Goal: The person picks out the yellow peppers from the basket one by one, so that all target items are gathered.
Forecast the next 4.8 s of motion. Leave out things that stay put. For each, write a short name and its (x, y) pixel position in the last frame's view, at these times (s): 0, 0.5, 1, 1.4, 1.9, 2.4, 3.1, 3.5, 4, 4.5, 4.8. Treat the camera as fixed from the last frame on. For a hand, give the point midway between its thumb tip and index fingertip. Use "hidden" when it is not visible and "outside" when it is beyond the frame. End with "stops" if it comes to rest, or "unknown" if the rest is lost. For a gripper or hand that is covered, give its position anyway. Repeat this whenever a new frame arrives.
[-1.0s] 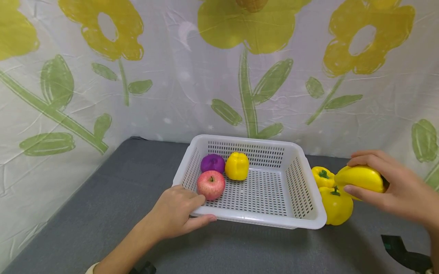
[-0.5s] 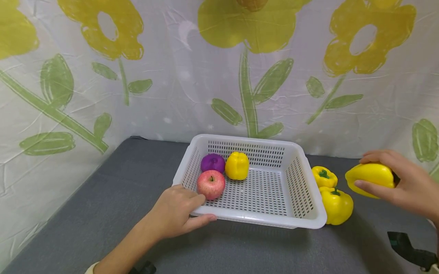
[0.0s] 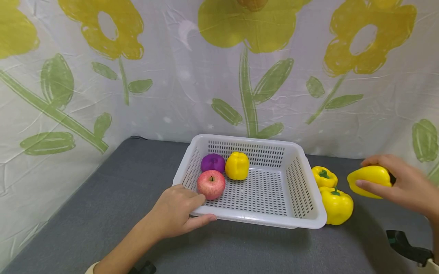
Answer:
yellow bell pepper: (370, 182) (366, 186) (361, 190) stops
right hand: (353, 174) (349, 178) (345, 180) (342, 179) (347, 178) (349, 181) (337, 165) (321, 158) (291, 147) (264, 149) (255, 152)

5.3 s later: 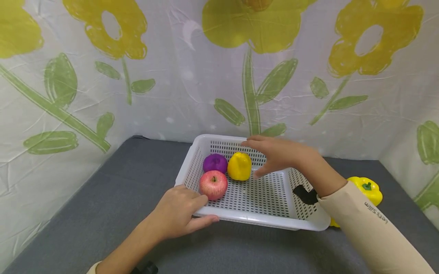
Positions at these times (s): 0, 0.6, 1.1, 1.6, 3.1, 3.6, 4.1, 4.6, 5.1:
yellow bell pepper: (239, 167) (239, 167) (239, 167) (244, 173) (255, 195) (257, 185) stops
right hand: (243, 161) (236, 170) (238, 171) (244, 171) (241, 191) (243, 186) (241, 190) stops

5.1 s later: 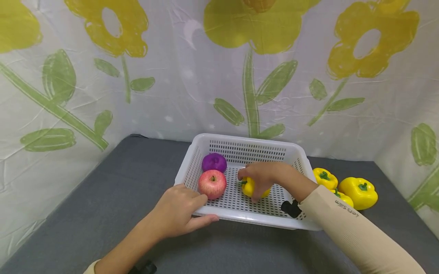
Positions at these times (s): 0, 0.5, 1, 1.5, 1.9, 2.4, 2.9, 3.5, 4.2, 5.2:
yellow bell pepper: (256, 186) (255, 180) (258, 174) (265, 176) (269, 179) (278, 187) (293, 194) (324, 200) (364, 202) (373, 222)
right hand: (242, 192) (242, 185) (247, 179) (253, 182) (257, 186) (263, 193) (275, 197) (304, 201) (343, 201) (352, 213)

